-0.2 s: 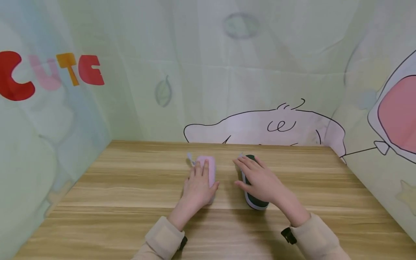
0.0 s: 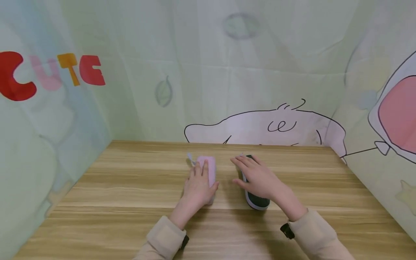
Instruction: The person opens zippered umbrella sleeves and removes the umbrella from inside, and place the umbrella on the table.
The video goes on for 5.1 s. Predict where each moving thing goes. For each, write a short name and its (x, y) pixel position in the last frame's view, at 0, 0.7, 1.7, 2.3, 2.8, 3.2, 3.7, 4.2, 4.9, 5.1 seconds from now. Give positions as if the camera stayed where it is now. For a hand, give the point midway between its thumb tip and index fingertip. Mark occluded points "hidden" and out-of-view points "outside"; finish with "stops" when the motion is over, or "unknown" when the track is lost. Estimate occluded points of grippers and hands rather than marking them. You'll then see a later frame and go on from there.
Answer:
right hand: (224, 169) (214, 162) (201, 157) (192, 155) (190, 156) (189, 159) stops

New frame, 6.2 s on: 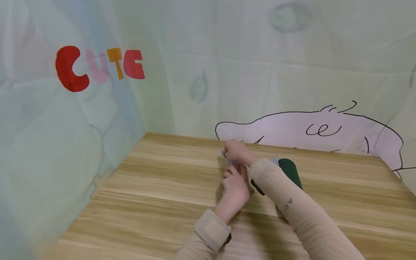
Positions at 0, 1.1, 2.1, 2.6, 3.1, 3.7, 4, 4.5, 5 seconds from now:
right hand: (221, 155) (231, 151) (232, 155) (234, 155) (234, 155) (237, 157) (240, 158) (243, 162) (244, 163)

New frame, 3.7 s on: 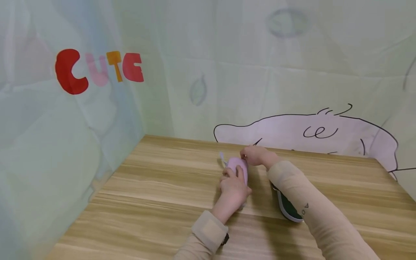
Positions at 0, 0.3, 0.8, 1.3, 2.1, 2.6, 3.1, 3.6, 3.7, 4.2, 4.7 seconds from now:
right hand: (236, 159) (238, 160) (242, 164) (242, 165) (242, 168) (241, 169) (241, 171) (241, 175) (242, 176) (241, 178) (242, 180)

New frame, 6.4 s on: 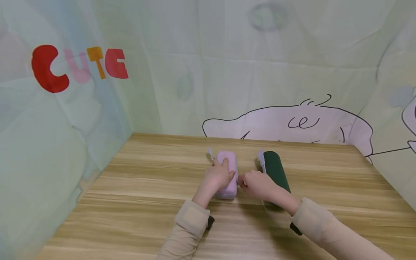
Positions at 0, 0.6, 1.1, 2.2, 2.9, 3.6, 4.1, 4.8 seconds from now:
right hand: (234, 185) (234, 190) (235, 194) (232, 200) (228, 202) (223, 202) (223, 204) (220, 203)

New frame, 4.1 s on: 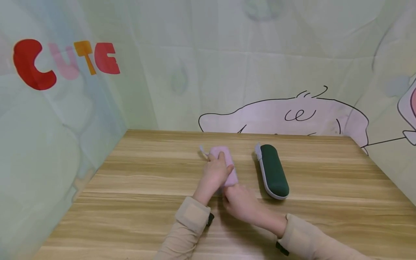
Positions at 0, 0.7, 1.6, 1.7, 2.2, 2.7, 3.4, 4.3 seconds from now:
right hand: (220, 198) (217, 197) (230, 198) (232, 198) (233, 199) (231, 199) (225, 199) (220, 198)

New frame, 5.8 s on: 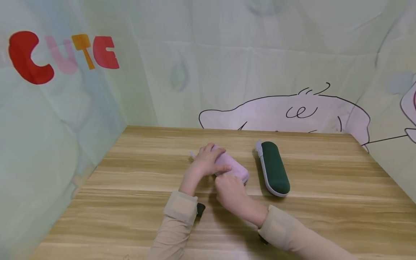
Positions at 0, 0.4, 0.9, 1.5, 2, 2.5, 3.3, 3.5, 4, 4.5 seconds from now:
right hand: (215, 189) (216, 189) (215, 179) (224, 162) (226, 159) (232, 164) (229, 167) stops

